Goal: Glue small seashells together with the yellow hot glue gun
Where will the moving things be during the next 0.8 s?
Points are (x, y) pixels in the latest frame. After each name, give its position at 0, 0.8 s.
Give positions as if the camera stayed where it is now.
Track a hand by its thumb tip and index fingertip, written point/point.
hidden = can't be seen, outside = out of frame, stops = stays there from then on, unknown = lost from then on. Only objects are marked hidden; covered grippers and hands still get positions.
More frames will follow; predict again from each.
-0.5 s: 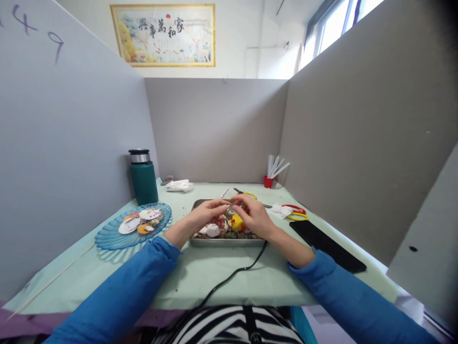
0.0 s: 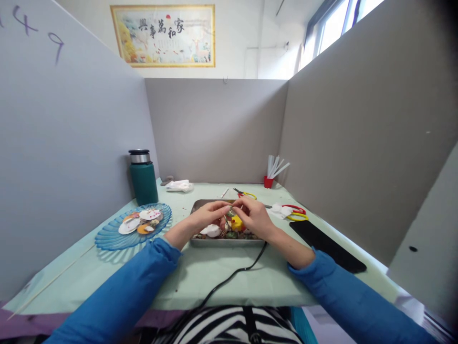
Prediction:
left hand: (230, 208)/(235, 209) (233, 217)/(236, 207)

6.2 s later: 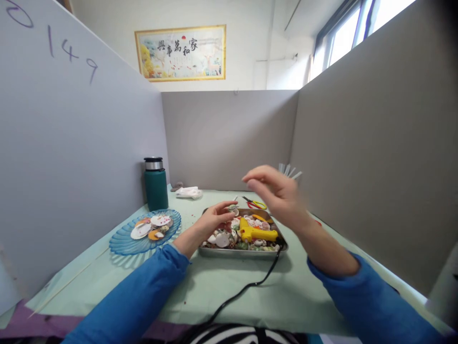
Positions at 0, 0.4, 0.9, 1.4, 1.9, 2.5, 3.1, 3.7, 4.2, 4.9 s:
left hand: (237, 215)/(239, 202) (238, 213)/(238, 206) (238, 215)/(237, 207) (239, 214)/(237, 207) (236, 210)/(238, 207) (233, 206)/(236, 204) (234, 209)/(239, 204) (234, 210)/(236, 211) (234, 211)/(238, 213) (235, 213)/(236, 216)

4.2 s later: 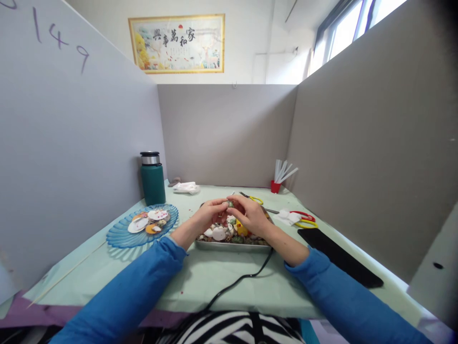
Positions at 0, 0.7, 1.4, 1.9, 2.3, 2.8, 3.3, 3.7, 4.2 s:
left hand: (230, 205)/(233, 208) (230, 208)/(232, 210) (231, 206)/(234, 204) (230, 204)/(232, 199) (230, 204)/(234, 197) (229, 202)/(235, 196) (230, 204)/(235, 198) stops

